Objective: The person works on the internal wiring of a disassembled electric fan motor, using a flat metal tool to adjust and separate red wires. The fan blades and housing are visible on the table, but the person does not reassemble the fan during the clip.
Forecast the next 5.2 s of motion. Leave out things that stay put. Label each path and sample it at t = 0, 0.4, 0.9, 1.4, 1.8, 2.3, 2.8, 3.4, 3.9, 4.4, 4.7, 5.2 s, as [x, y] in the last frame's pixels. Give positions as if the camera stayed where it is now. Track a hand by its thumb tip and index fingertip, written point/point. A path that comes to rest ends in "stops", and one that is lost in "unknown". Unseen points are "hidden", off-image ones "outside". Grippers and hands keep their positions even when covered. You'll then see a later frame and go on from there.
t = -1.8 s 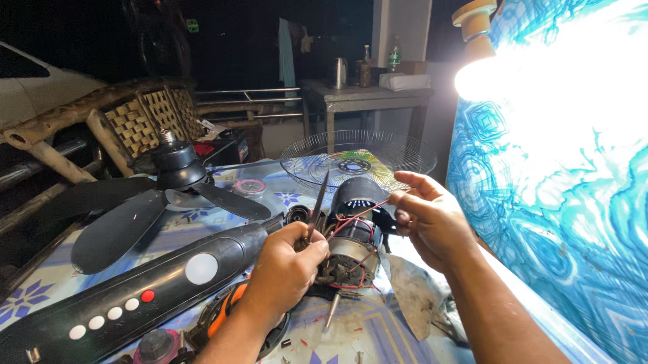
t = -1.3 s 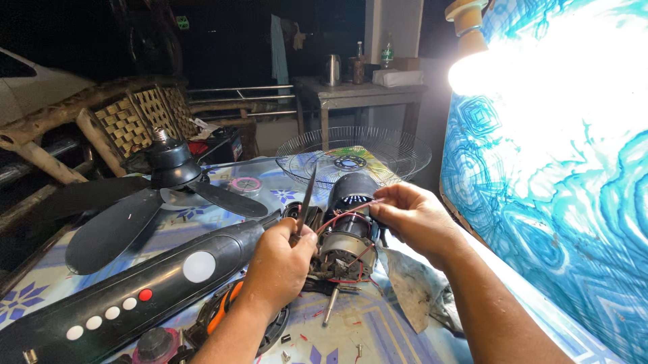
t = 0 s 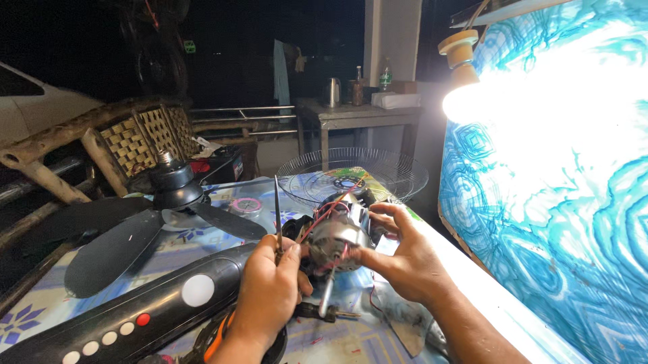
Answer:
metal knife: [278, 222] [275, 220] [293, 219] [288, 220] [296, 222] [295, 222] [295, 222] [292, 221] [299, 223] [305, 227] [323, 229] [310, 229]
fan motor with black housing: [337, 235] [343, 229] [345, 233] [345, 242] stops
red motor wires: [322, 214] [323, 209] [329, 215] [335, 215] [342, 221] [343, 222] [343, 221] [341, 218] [345, 225] [351, 231] [353, 243] [342, 268]
left hand: [295, 245]/[300, 253] [292, 243]/[292, 249] [302, 246]/[305, 255] [305, 247]/[307, 256] [309, 250]/[313, 260] [309, 251]/[312, 259] [308, 250]/[312, 259] [307, 249]/[308, 257] [310, 252]/[309, 259] [312, 255]/[310, 262] [321, 260]/[316, 266] [310, 253]/[301, 262]
right hand: [351, 257]/[374, 207] [363, 229]/[365, 215] [366, 236]/[369, 220] [366, 263]/[364, 226] [363, 281]/[357, 226] [369, 279]/[361, 228] [367, 286]/[359, 225] [372, 272]/[367, 230] [374, 237]/[377, 225] [388, 218]/[383, 212] [393, 217]/[390, 211] [363, 228]/[361, 225]

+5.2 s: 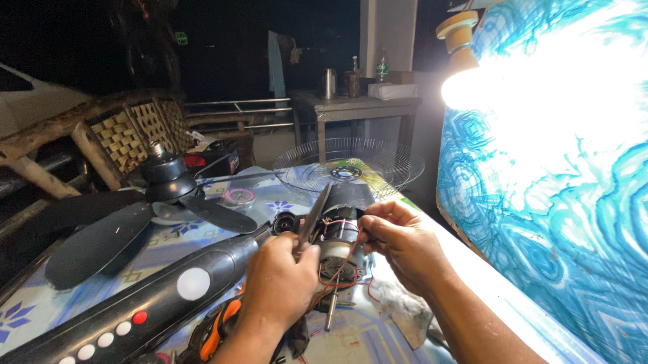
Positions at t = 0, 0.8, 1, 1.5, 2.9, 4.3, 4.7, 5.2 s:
red motor wires: [346, 259] [343, 234] [343, 232] [345, 236] [343, 242] [340, 231] stops
left hand: [313, 244]/[304, 254] [334, 243]/[328, 250] [333, 243]/[328, 248] [333, 248]/[328, 257] [331, 249]/[327, 258] [330, 244]/[327, 251] stops
right hand: [368, 218]/[366, 215] [370, 219]/[359, 218] [369, 217]/[358, 220] [367, 222]/[357, 222] [371, 218]/[359, 227] [349, 235]/[351, 220] stops

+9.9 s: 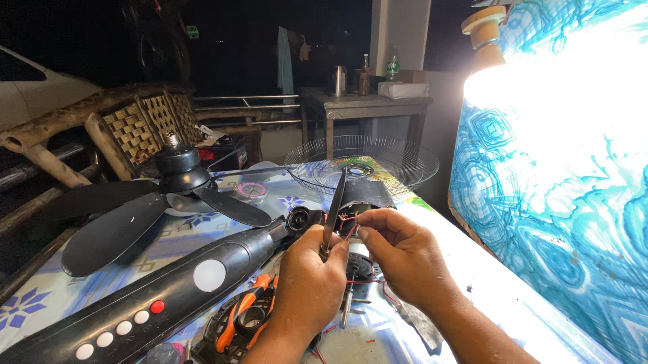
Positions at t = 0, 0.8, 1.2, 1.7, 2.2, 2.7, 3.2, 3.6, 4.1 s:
metal knife: [332, 214] [304, 225] [269, 200] [326, 221] [331, 225] [335, 217] stops
red motor wires: [349, 229] [343, 218] [322, 248] [325, 231] [355, 236] [358, 233] [357, 241] stops
left hand: [344, 242]/[340, 245] [328, 228]/[329, 237] [306, 217]/[308, 222] [352, 244]/[352, 254] [345, 241]/[342, 257] [355, 245]/[350, 251] [355, 251]/[351, 262] stops
right hand: [364, 234]/[357, 226] [367, 237]/[354, 211] [344, 283]/[330, 268] [361, 255]/[349, 249] [372, 236]/[368, 230] [376, 228]/[368, 221] [376, 229]/[368, 228] [383, 225]/[369, 218] [380, 225]/[372, 225]

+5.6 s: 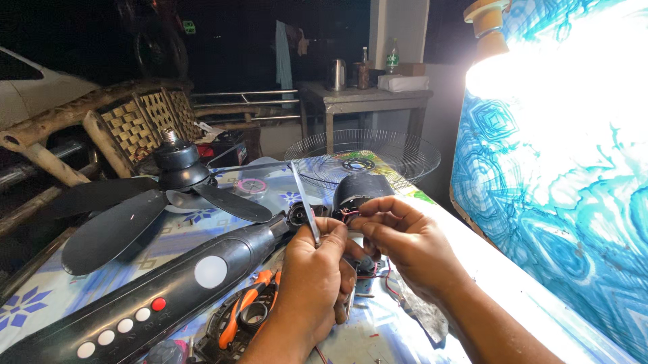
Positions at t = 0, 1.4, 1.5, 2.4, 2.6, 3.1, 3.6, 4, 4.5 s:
left hand: [341, 224]/[342, 234] [332, 223]/[337, 230] [333, 223]/[336, 230] [333, 224]/[334, 230] [334, 223]/[337, 229] [333, 222]/[336, 228] [330, 222]/[333, 227] stops
right hand: [369, 225]/[363, 211] [356, 238]/[348, 213] [356, 236]/[349, 213] [358, 239]/[351, 212] stops

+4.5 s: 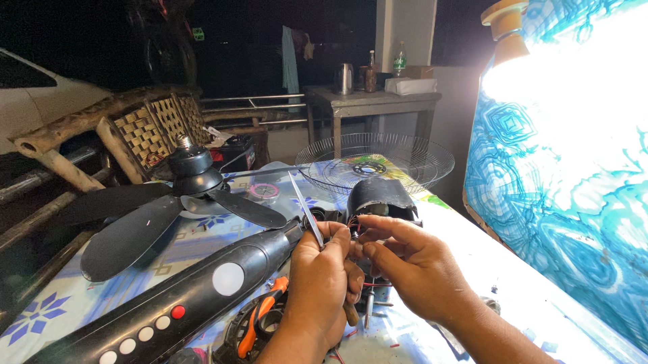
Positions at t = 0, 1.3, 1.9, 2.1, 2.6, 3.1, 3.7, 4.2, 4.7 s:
metal knife: [309, 215] [313, 214] [317, 214] [315, 214] [313, 213] [313, 214] [317, 218] [315, 218] [324, 214]
left hand: [342, 228]/[343, 233] [350, 234]/[354, 236] [351, 234]/[355, 240] [349, 232]/[352, 239] [347, 231]/[351, 237] [346, 232]/[349, 236] [351, 236]/[354, 240] [349, 235]/[352, 240] [358, 243]/[359, 247]
right hand: [372, 250]/[361, 221] [373, 249]/[365, 225] [368, 256]/[361, 229] [371, 252]/[364, 221] [371, 251]/[364, 218] [374, 249]/[368, 229] [366, 252]/[362, 233] [371, 253]/[362, 226] [366, 266]/[354, 237]

